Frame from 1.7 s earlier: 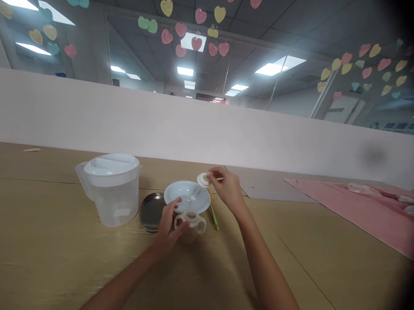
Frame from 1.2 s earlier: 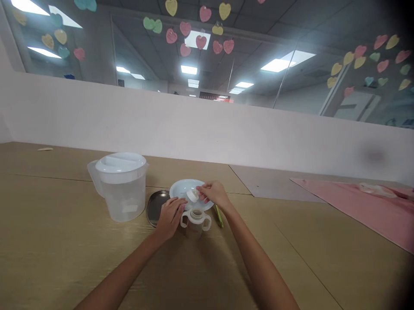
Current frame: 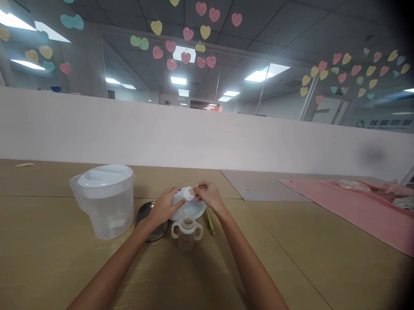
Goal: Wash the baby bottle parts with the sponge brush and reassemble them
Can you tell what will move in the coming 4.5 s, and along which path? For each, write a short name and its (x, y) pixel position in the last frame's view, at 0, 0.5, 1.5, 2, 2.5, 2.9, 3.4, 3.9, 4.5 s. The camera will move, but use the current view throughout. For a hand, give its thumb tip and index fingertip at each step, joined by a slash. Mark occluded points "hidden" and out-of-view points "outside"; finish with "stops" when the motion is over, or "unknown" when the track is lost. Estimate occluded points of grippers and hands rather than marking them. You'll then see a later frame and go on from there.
clear plastic pitcher with white lid: (109, 201) (109, 201) (109, 201) (121, 197) (130, 193) (135, 191) (136, 194) (143, 196) (152, 198)
white screw collar: (188, 193) (188, 191) (176, 203) (172, 207) stops
left hand: (185, 198)/(185, 188) (192, 197)/(193, 186) (155, 169)/(154, 155) unknown
right hand: (194, 189)/(195, 188) (193, 191)/(190, 188) (196, 193)/(198, 194) (217, 202)/(215, 206) (219, 209)/(217, 213) (214, 213)/(213, 217) (213, 214)/(212, 219) stops

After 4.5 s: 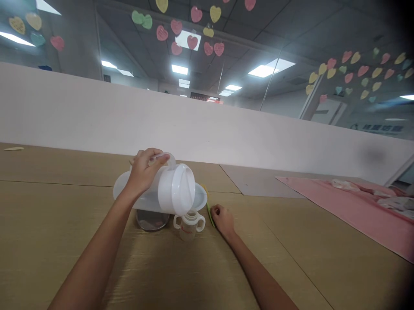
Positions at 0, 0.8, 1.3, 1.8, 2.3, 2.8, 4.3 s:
clear plastic pitcher with white lid: (158, 189) (149, 185) (124, 185) (109, 191) stops
yellow sponge brush with green handle: (209, 212) (209, 212) (209, 212) (209, 212) (209, 212) (209, 212) (207, 191)
left hand: (166, 155)/(165, 157) (146, 148)/(147, 154) (93, 151)/(99, 159) (62, 155)/(55, 156) (175, 171)/(176, 174) (184, 203)/(179, 202) (192, 177)/(194, 179)
right hand: (213, 209)/(212, 212) (212, 208)/(211, 212) (212, 208)/(211, 212) (212, 207)/(211, 214) (210, 210)/(212, 215) (210, 209)/(213, 214) (208, 210)/(204, 203)

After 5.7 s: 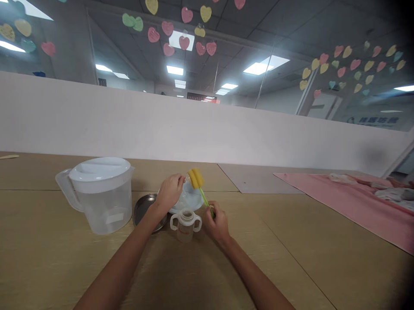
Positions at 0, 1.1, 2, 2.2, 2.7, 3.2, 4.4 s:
yellow sponge brush with green handle: (202, 191) (200, 191) (201, 192) (202, 191) (194, 200) (199, 198) (200, 193)
left hand: (183, 176)/(184, 184) (167, 193)/(168, 188) (184, 189)/(188, 183) (187, 185)/(187, 166) (186, 178)/(182, 165) (189, 182)/(190, 180) (151, 197)/(154, 191)

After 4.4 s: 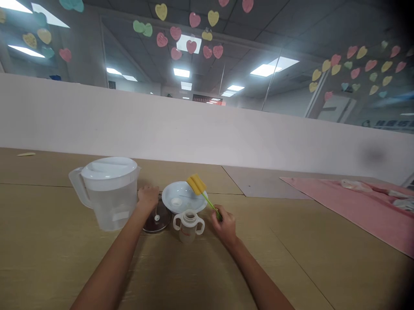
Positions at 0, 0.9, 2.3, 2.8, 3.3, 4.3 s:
white screw collar: (176, 202) (176, 202) (176, 202) hidden hidden (189, 183)
clear silicone nipple: hidden (185, 186) (154, 218) hidden hidden hidden
left hand: (155, 197)/(158, 191) (187, 188)/(185, 184) (154, 211)/(160, 207) (178, 201)/(176, 203) (183, 207)/(174, 208) (194, 191)/(193, 179)

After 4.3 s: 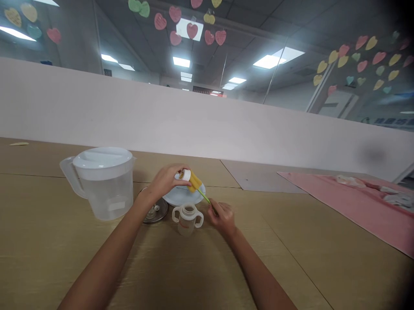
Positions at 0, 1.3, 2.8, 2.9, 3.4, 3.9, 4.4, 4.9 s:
clear baby bottle body: (186, 222) (186, 222) (186, 222) (186, 222) (186, 222) (186, 222) (179, 226) (170, 177)
white two-handled bottle ring: (188, 214) (188, 214) (188, 214) (188, 214) (197, 211) (187, 211) (185, 217) (178, 175)
white screw collar: (186, 175) (149, 211) stops
left hand: (191, 183)/(190, 171) (168, 195)/(161, 192) (166, 197)/(164, 200) (180, 200)/(179, 199) (190, 222)/(198, 205) (186, 221)/(193, 205) (180, 229)/(186, 212) (179, 184)/(179, 171)

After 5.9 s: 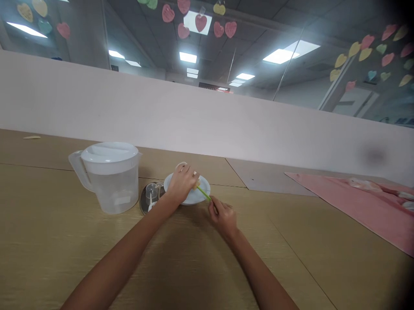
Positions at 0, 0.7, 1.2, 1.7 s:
clear baby bottle body: (185, 174) (178, 167) (186, 171) (197, 212)
white two-handled bottle ring: (193, 177) (182, 167) (187, 168) (200, 205)
yellow sponge brush with green handle: (205, 195) (202, 191) (215, 194) (214, 199)
left hand: (193, 180)/(198, 178) (182, 169)/(188, 165) (190, 175)/(182, 155) (202, 213)/(195, 188)
right hand: (212, 202)/(209, 197) (217, 200)/(216, 203) (222, 201)/(222, 205) (215, 203)/(216, 207)

